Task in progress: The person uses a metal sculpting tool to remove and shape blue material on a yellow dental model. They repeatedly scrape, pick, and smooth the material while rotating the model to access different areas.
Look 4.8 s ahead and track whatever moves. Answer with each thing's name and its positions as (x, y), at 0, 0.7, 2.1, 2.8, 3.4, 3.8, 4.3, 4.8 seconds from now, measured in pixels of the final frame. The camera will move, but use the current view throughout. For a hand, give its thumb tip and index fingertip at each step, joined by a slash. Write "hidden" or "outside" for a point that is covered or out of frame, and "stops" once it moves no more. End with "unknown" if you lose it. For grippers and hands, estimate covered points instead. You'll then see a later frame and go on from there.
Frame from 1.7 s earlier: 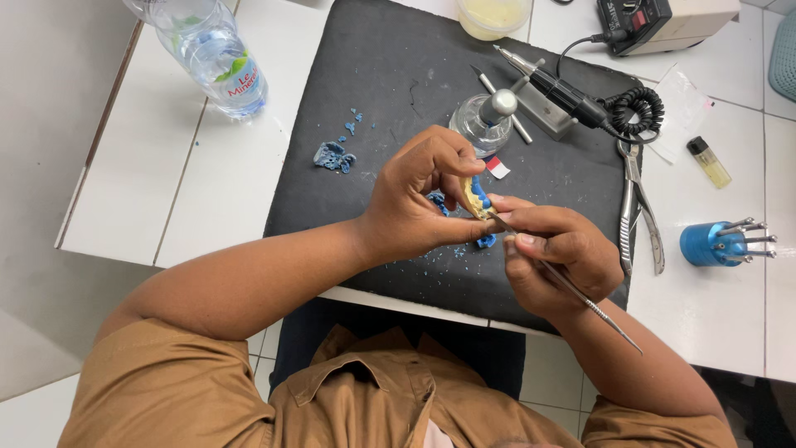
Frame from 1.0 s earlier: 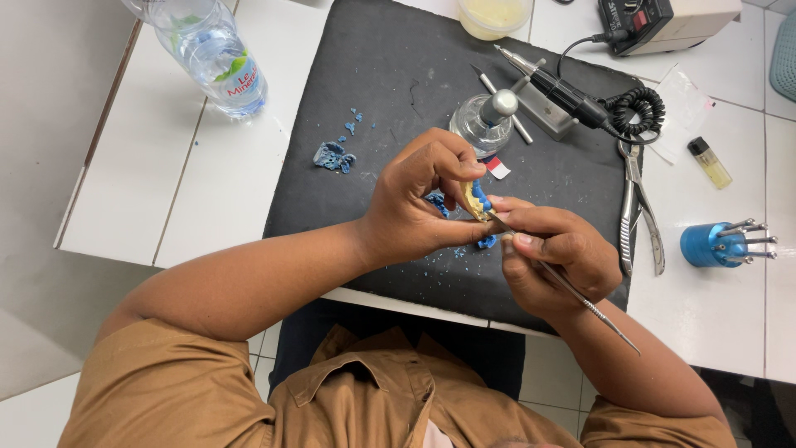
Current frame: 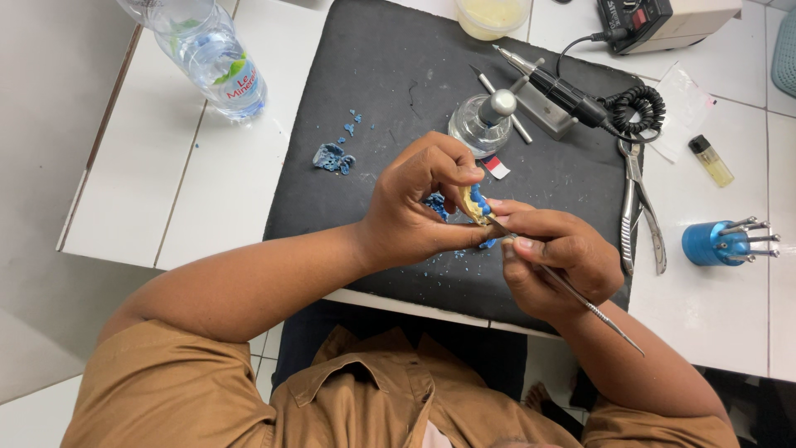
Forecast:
yellow dental model with blue wax: (476, 204) (476, 206) (478, 208) (477, 210) (483, 196) (476, 173) (482, 186) (491, 187)
metal sculpting tool: (566, 285) (566, 286) (565, 286) (570, 276) (587, 251) (557, 244) (534, 259) (542, 257)
left hand: (493, 234)/(477, 181) (494, 236)/(477, 182) (495, 237)/(480, 189) (495, 233)/(478, 192) (493, 224)/(492, 164) (485, 201)/(485, 136) (475, 181)/(492, 148) (479, 194)/(501, 145)
right hand: (505, 237)/(523, 242) (506, 239)/(522, 244) (506, 235)/(522, 241) (510, 235)/(527, 237) (526, 226)/(545, 218) (496, 226)/(527, 200) (495, 221)/(516, 228) (493, 210)/(525, 227)

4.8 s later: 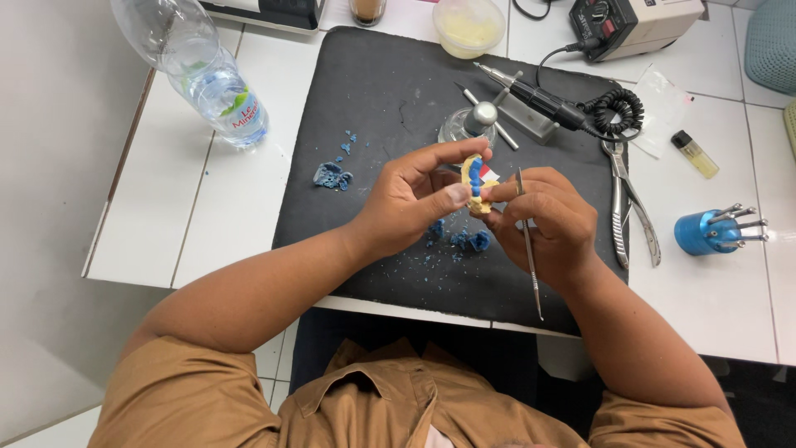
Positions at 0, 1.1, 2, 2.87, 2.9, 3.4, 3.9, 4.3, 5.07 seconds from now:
yellow dental model with blue wax: (475, 184) (469, 187) (477, 208) (475, 210) stops
metal sculpting tool: (529, 245) (583, 254) (569, 259) (561, 262) (561, 262) (564, 266) (565, 265) (578, 261) (573, 268)
left hand: (465, 191)/(482, 145) (471, 217)/(485, 143) (468, 242)/(497, 169) (464, 241)/(496, 170) (464, 242)/(496, 171) (464, 239)/(497, 171) (461, 237)/(497, 175) stops
right hand: (481, 206)/(510, 218) (550, 219)/(523, 203) (509, 222)/(528, 219) (497, 224)/(512, 229) (496, 223)/(513, 227) (497, 226)/(514, 233) (499, 225)/(518, 229) (505, 225)/(525, 229) (501, 235)/(519, 238)

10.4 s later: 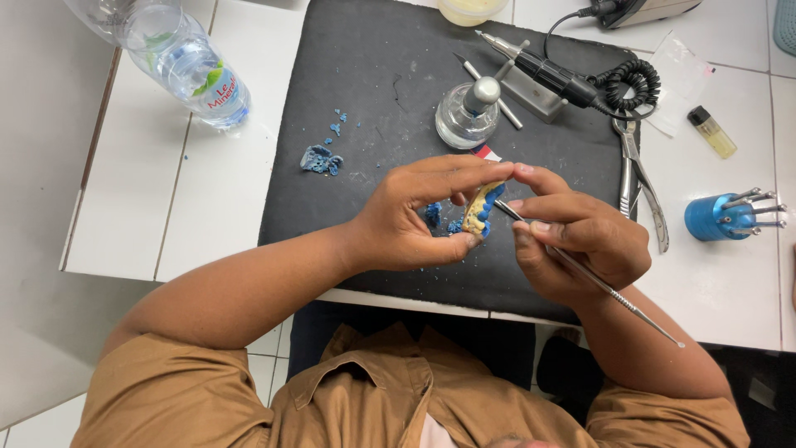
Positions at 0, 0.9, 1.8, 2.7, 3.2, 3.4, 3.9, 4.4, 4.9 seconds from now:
yellow dental model with blue wax: (481, 209) (476, 214) (478, 227) stops
metal sculpting tool: (588, 274) (590, 285) (596, 283) (594, 284) (586, 286) (588, 288) (587, 287) (604, 282) (598, 284)
left hand: (472, 236)/(507, 170) (469, 233)/(508, 182) (470, 251)/(505, 195) (470, 251)/(505, 202) (469, 249)/(507, 201) (471, 250)/(503, 203) stops
right hand: (519, 222)/(539, 232) (509, 232)/(531, 239) (511, 240)/(533, 242) (507, 245)/(529, 244) (502, 248)/(524, 247) (500, 247)/(528, 251) (502, 243)/(531, 250) (517, 239)/(544, 251) (510, 241)/(535, 250)

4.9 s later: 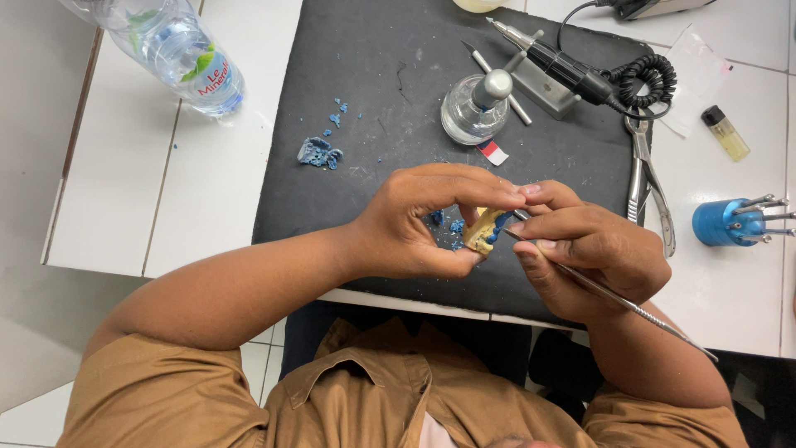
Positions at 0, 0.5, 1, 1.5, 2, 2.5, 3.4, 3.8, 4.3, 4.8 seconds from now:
yellow dental model with blue wax: (485, 231) (494, 230) (486, 225) (447, 193) (454, 224) (447, 210) (447, 209) (449, 203) (443, 187) (437, 179)
metal sculpting tool: (611, 292) (636, 258) (591, 259) (555, 236) (593, 193) outside outside hidden hidden hidden
left hand: (475, 253)/(510, 206) (485, 277)/(516, 181) (476, 256)/(496, 122) (448, 212)/(450, 84) (456, 242)/(489, 135) (451, 226)/(470, 119) (445, 230)/(473, 132) (447, 231)/(466, 129) (438, 202)/(453, 108) (437, 208)/(460, 127)
right hand: (519, 243)/(545, 254) (569, 231)/(593, 209) (513, 210)/(537, 203) (502, 224)/(525, 223) (514, 200)/(542, 197) outside outside outside outside (742, 313)/(743, 267)

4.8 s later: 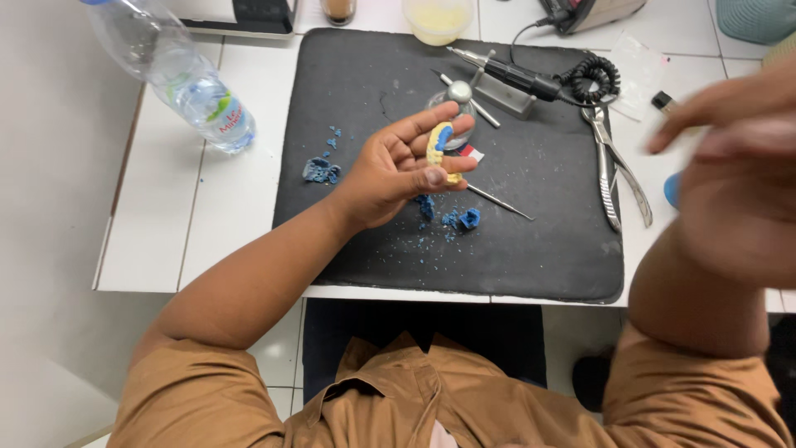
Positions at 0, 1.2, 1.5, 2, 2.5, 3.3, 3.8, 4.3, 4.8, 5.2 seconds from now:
yellow dental model with blue wax: (439, 149) (460, 179) (459, 186) (464, 181) (460, 180) (451, 183) stops
metal sculpting tool: hidden (554, 204) (559, 215) (580, 202) (580, 221) (553, 235) (554, 236) (545, 234) (549, 233) (551, 239)
left hand: (442, 171)/(455, 105) (479, 212)/(450, 155) (478, 215)/(456, 160) (464, 212)/(478, 143) (476, 202)/(478, 162) (472, 194)/(458, 171) (475, 201)/(468, 175) (471, 200)/(461, 176) stops
right hand: (697, 182)/(692, 146) (502, 197)/(511, 184) (502, 201)/(514, 193) (533, 187)/(547, 171) (530, 203)/(543, 189) (499, 213)/(514, 203) (494, 220)/(510, 203) (491, 220)/(503, 206) (493, 218)/(509, 201) (492, 226)/(507, 211)

